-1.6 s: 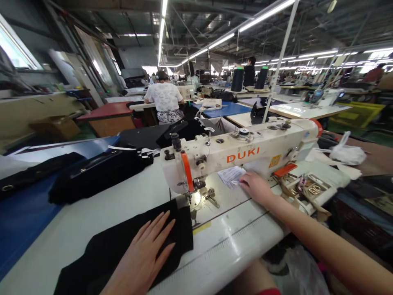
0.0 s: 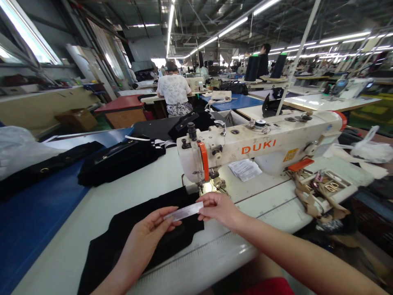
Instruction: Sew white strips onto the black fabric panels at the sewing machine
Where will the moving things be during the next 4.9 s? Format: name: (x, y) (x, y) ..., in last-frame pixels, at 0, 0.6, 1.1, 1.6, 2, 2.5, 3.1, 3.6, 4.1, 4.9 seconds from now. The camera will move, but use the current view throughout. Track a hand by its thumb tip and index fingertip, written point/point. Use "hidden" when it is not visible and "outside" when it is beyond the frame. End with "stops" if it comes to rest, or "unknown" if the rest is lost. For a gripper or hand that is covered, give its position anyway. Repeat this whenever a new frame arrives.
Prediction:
black fabric panel with gold ring: (139, 240) (141, 239) (140, 238) (141, 236) (142, 236) (142, 237) (145, 235) (152, 226) (154, 219) (156, 214)
white label strip: (185, 212) (192, 212) (195, 205) (196, 205) (196, 205) (196, 205) (197, 203) (199, 195) (201, 191) (189, 199)
left hand: (174, 216)/(177, 209) (190, 215)/(196, 211) (192, 210)/(198, 207) (190, 211)/(198, 207) (192, 211)/(199, 207) (191, 210)/(198, 207) (197, 224)/(200, 203) (201, 214)/(203, 197) (201, 209)/(203, 192) (201, 203)/(200, 188)
right hand: (193, 212)/(195, 204) (204, 207)/(199, 202) (202, 232)/(198, 228) (204, 231)/(198, 227) (204, 231)/(197, 227) (205, 222)/(200, 221) (205, 209)/(205, 208) (207, 200)/(208, 202) (207, 195)/(208, 198) (207, 196)/(209, 198)

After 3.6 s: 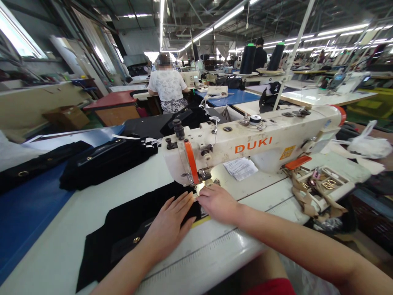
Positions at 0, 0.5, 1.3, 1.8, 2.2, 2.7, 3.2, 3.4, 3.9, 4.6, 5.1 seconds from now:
black fabric panel with gold ring: (138, 234) (140, 227) (142, 221) (118, 249) (106, 193) (97, 154) (99, 161) stops
white label strip: (192, 197) (194, 193) (181, 203) (170, 211) (152, 168) (139, 135) hidden hidden hidden hidden hidden
left hand: (194, 218)/(197, 199) (194, 212)/(196, 194) (194, 205)/(193, 189) (172, 235)/(166, 199) unknown
right hand: (200, 203)/(201, 204) (200, 197)/(201, 199) (201, 198)/(203, 200) (202, 202)/(202, 205) (200, 209)/(196, 213) (201, 207)/(195, 211) (199, 215)/(193, 220) (200, 216)/(194, 218) (200, 215)/(194, 219) stops

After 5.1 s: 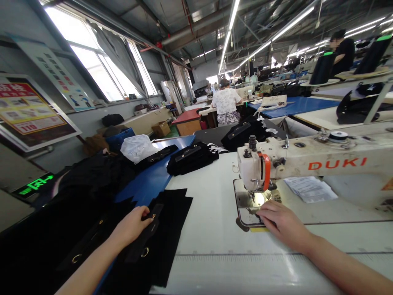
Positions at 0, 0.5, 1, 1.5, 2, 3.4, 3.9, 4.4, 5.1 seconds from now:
black fabric panel with gold ring: (154, 238) (155, 236) (168, 229) (167, 208) (177, 217) (202, 227) (210, 210) (211, 210) (212, 217)
white label strip: hidden hidden hidden hidden hidden hidden (318, 184) (321, 188) (246, 215)
left hand: (150, 219)/(150, 217) (155, 215)/(152, 210) (163, 207)/(160, 209) (158, 205)/(158, 202) (173, 215)/(172, 213) (220, 251)/(235, 229) (222, 232)/(241, 225) (235, 242)/(243, 225) (244, 217)/(243, 212)
right hand: (262, 215)/(255, 218) (262, 215)/(256, 218) (262, 215)/(256, 218) (242, 227)/(233, 221) (200, 221)/(198, 224) (230, 243)/(229, 239) (310, 189)/(309, 181) (319, 191)/(317, 193) (256, 209)/(253, 204)

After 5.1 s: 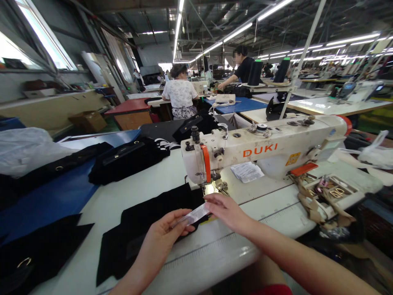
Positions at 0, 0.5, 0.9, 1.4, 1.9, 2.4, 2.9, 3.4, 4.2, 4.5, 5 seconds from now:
black fabric panel with gold ring: (150, 232) (150, 232) (150, 232) (151, 231) (152, 229) (151, 230) (155, 225) (156, 222) (155, 216) (145, 232) (124, 236)
white label strip: (193, 216) (197, 208) (200, 202) (201, 201) (202, 200) (201, 201) (203, 195) (204, 191) hidden hidden (164, 223)
left hand: (190, 219)/(191, 213) (194, 217)/(202, 211) (197, 211)/(203, 205) (198, 206)/(202, 207) (198, 205)/(203, 205) (199, 208)/(202, 204) (203, 205)/(205, 196) (203, 203)/(205, 195) (203, 197)/(203, 189) (196, 216)/(200, 202) (113, 257)/(130, 236)
right hand: (203, 206)/(201, 201) (193, 201)/(196, 204) (197, 197)/(197, 200) (207, 229)/(202, 226) (208, 229)/(202, 225) (208, 206)/(207, 205) (209, 201)/(210, 201) (209, 199)/(209, 200) (210, 198)/(211, 201) (211, 200)/(211, 203) (210, 206)/(207, 210)

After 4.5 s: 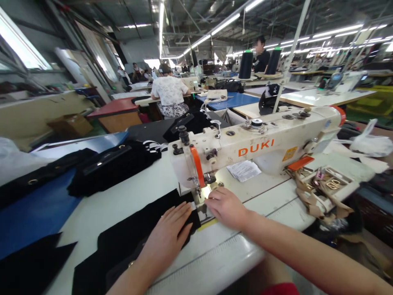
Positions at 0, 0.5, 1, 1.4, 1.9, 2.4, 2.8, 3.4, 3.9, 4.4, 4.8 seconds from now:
black fabric panel with gold ring: (135, 246) (113, 252) (96, 159) (105, 167) stops
black fabric panel with gold ring: (28, 267) (28, 267) (28, 267) outside outside (131, 249) (135, 242) (134, 248) (131, 251) stops
white label strip: hidden (156, 233) (122, 142) hidden hidden hidden hidden hidden hidden hidden hidden
white label strip: hidden hidden hidden hidden hidden hidden (249, 169) (236, 189) (180, 235) (189, 221) (181, 216)
left hand: (191, 223)/(195, 206) (98, 281)/(118, 253) (116, 164)/(114, 154) (42, 242)/(41, 228) outside/(30, 269) (186, 249)/(179, 225) (176, 240)/(173, 217) (189, 234)/(185, 214) (177, 238)/(180, 229) (184, 233)/(193, 224) (188, 220)/(193, 218)
right hand: (207, 204)/(207, 207) (206, 210)/(203, 215) (207, 208)/(202, 213) (206, 213)/(201, 217) (207, 214)/(202, 219) (236, 192)/(229, 193) (250, 176)/(250, 178) (237, 189)/(236, 192) (197, 226)/(193, 213) (185, 215)/(188, 217) (199, 247)/(194, 245)

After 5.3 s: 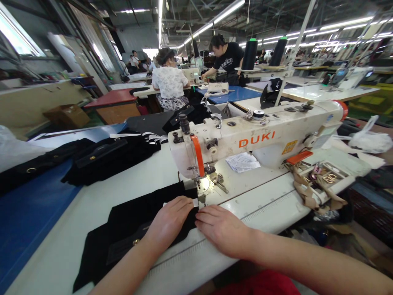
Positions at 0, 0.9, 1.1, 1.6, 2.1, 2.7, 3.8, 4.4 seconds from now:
black fabric panel with gold ring: (135, 234) (139, 233) (146, 224) (149, 218) (150, 217) (141, 223) hidden (87, 159)
white label strip: (184, 204) (182, 204) (185, 194) (186, 191) (186, 191) (180, 192) hidden hidden
left hand: (188, 209)/(196, 208) (195, 217)/(197, 203) (199, 204)/(199, 193) (199, 201)/(200, 190) (199, 200)/(201, 189) (195, 205)/(196, 192) unknown
right hand: (201, 232)/(196, 228) (202, 206)/(202, 206) (204, 195)/(205, 196) (203, 192)/(204, 192) (204, 193)/(203, 194) (205, 194)/(207, 198) (205, 200)/(202, 206) (205, 207)/(199, 211)

